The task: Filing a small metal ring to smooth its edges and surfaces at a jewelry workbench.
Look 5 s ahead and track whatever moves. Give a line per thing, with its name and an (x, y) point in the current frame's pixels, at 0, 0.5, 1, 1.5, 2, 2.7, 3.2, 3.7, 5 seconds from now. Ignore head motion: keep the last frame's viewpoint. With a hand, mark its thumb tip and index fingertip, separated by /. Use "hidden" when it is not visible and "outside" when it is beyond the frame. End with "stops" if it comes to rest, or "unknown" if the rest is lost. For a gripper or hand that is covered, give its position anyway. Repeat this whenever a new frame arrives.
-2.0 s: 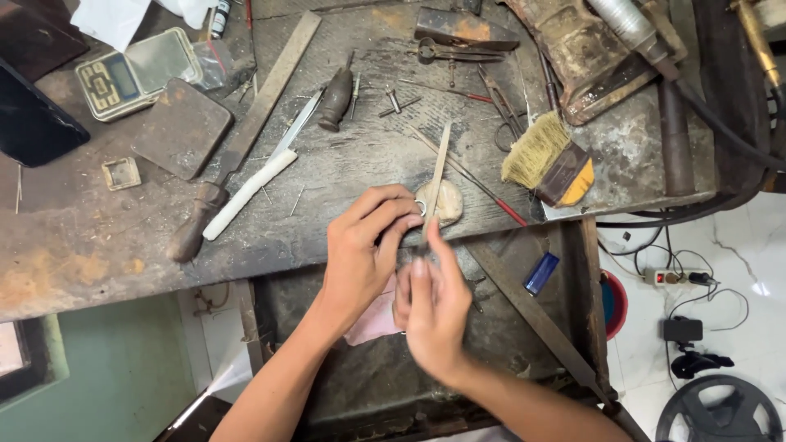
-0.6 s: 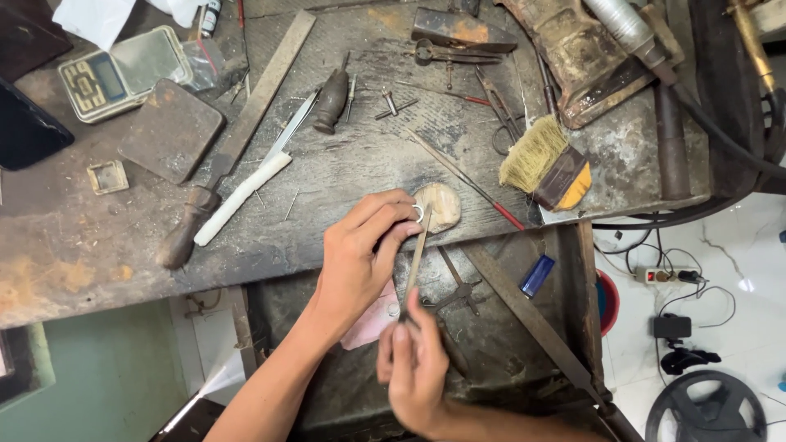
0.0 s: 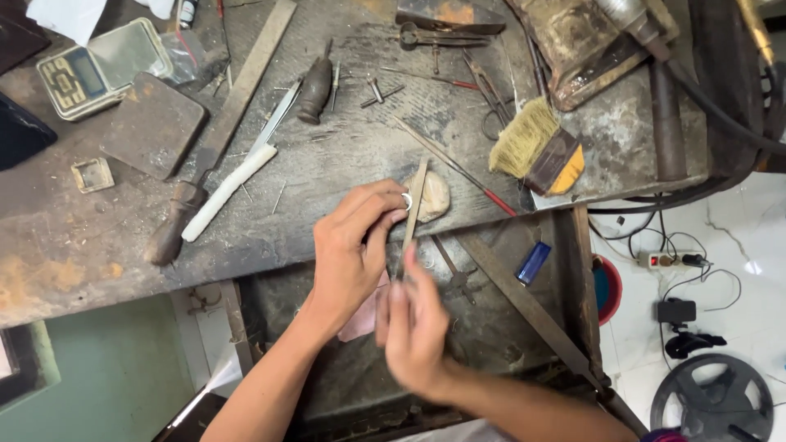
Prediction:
slim metal hand file: (414, 214) (424, 168) (419, 188) (407, 248) (406, 261) (416, 209) (419, 180) (409, 239) (411, 232)
right hand: (395, 298)/(402, 258) (398, 277)/(409, 235) (397, 287)/(408, 242) (391, 315)/(403, 270) (392, 322)/(402, 277) (399, 295)/(407, 251) (403, 274)/(415, 225) (389, 310)/(401, 265) (387, 305)/(398, 263)

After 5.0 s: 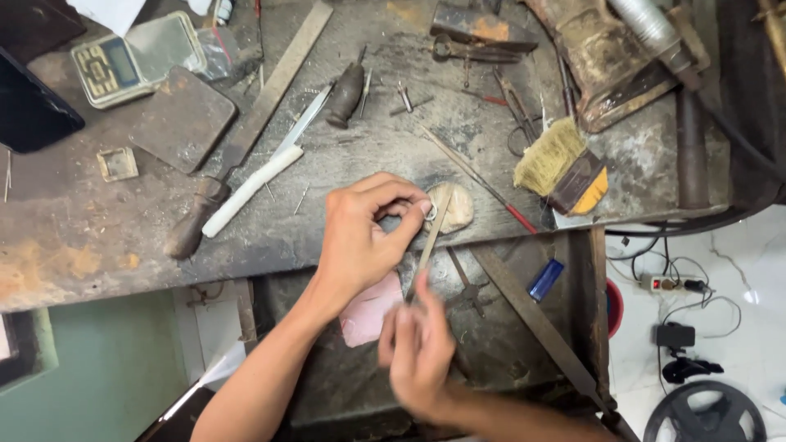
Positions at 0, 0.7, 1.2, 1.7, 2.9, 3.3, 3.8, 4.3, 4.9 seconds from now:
small silver ring: (429, 210) (429, 211) (428, 216) (426, 211) (427, 211) (425, 211) (426, 209) (427, 215) (436, 237)
slim metal hand file: (431, 239) (424, 259) (429, 248) (438, 201) (448, 186) (453, 182) (428, 239) (429, 244) (468, 170)
left hand: (423, 201)/(425, 206) (429, 203)/(430, 204) (430, 205)/(430, 204) (428, 205)/(429, 204) (417, 208)/(425, 212) (418, 204)/(426, 205) (418, 201)/(429, 199) (418, 202)/(431, 199) (422, 230)/(432, 225)
right hand: (403, 311)/(416, 269) (405, 319)/(420, 276) (409, 319)/(425, 274) (414, 301)/(428, 259) (409, 293)/(428, 250) (404, 289)/(425, 245) (401, 310)/(421, 264) (408, 315)/(425, 269) (479, 248)/(466, 219)

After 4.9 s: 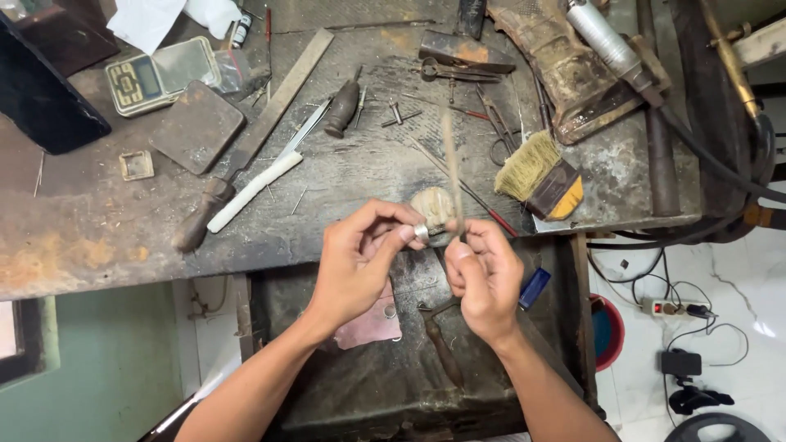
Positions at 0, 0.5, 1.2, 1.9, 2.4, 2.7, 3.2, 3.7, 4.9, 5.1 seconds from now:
small silver ring: (420, 231) (443, 248) (444, 245) (447, 246) (415, 221) (414, 213) stops
slim metal hand file: (453, 174) (479, 189) (486, 188) (473, 198) (488, 178) (478, 177) (431, 247) (424, 230) (417, 244) (432, 197)
left hand: (407, 225)/(417, 220) (438, 249)/(445, 239) (435, 247)/(446, 233) (440, 252)/(457, 234) (423, 232)/(428, 206) (419, 222)/(415, 207) (414, 219)/(415, 219) (410, 216)/(414, 217) stops
right hand: (463, 247)/(452, 220) (448, 253)/(452, 247) (452, 251)/(458, 242) (451, 256)/(450, 252) (470, 247)/(461, 230) (477, 257)/(480, 219) (436, 305)/(439, 271) (418, 304)/(422, 268) (398, 312)/(411, 271) (406, 281)/(423, 241)

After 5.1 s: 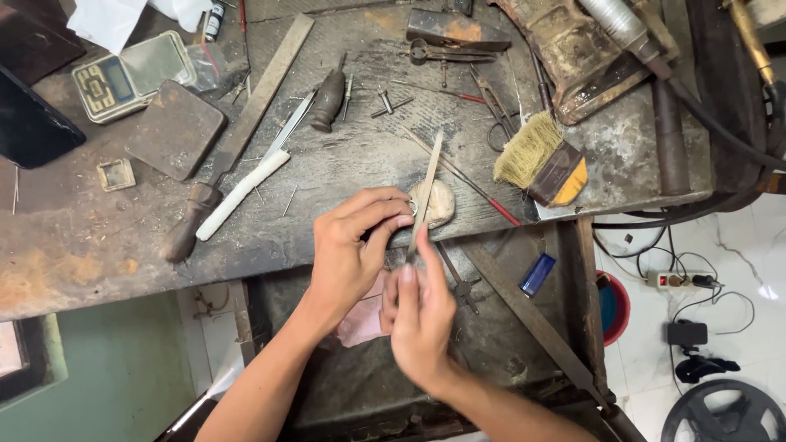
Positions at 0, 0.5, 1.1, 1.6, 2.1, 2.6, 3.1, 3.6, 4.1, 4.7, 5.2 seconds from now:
slim metal hand file: (427, 190) (418, 229) (418, 220) (429, 188) (425, 195) (415, 237) (408, 261) (415, 232) (425, 185) (418, 236) (418, 254)
right hand: (405, 281)/(420, 236) (401, 300)/(411, 256) (398, 301)/(410, 258) (399, 284)/(413, 241) (400, 287)/(414, 242) (397, 305)/(411, 260) (387, 321)/(401, 278) (394, 307)/(409, 264) (406, 284)/(418, 240) (410, 306)/(416, 262) (412, 320)/(417, 279)

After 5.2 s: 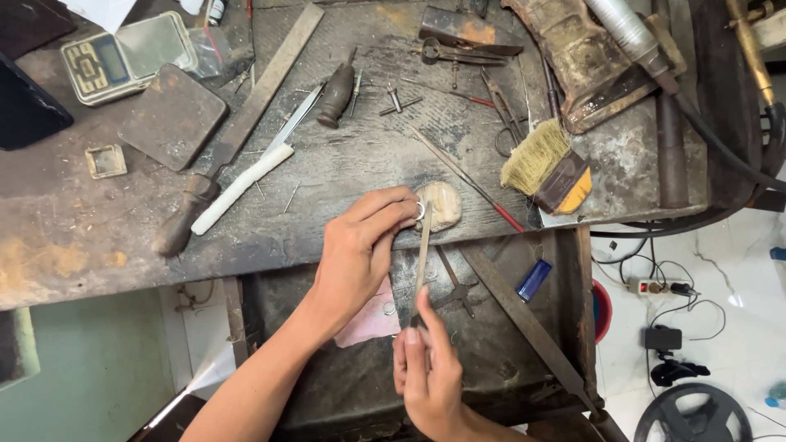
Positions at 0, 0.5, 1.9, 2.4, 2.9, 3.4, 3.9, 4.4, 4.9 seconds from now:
slim metal hand file: (422, 258) (425, 250) (432, 183) (428, 175) (427, 205) (429, 233) (424, 246) (424, 236) (431, 198)
right hand: (415, 324)/(421, 282) (416, 317)/(421, 274) (418, 281)/(424, 239) (423, 273)/(426, 231) (427, 288)/(426, 244) (430, 306)/(426, 263) (417, 312)/(416, 273) (408, 302)/(415, 261) (412, 288)/(419, 249)

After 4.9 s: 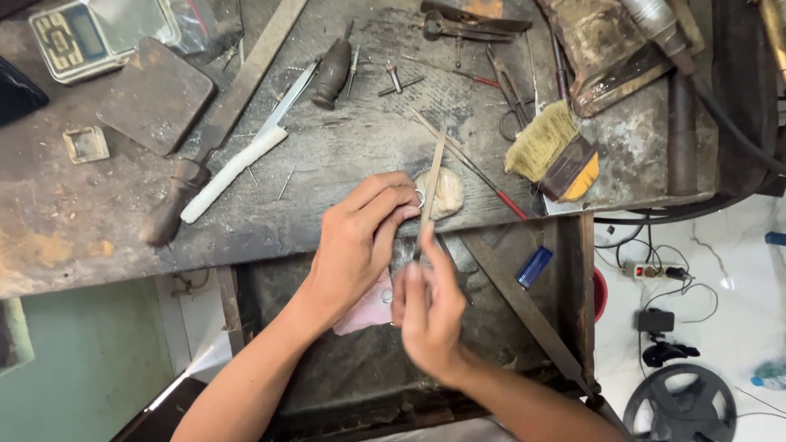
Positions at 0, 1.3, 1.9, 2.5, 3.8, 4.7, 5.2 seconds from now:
slim metal hand file: (431, 188) (443, 165) (422, 229) (427, 207) (417, 248) (422, 227) (438, 170)
right hand: (412, 280)/(419, 241) (401, 270)/(417, 231) (398, 297)/(414, 253) (402, 294)/(417, 250) (401, 310)/(411, 269) (402, 300)/(416, 258) (413, 265)/(430, 217)

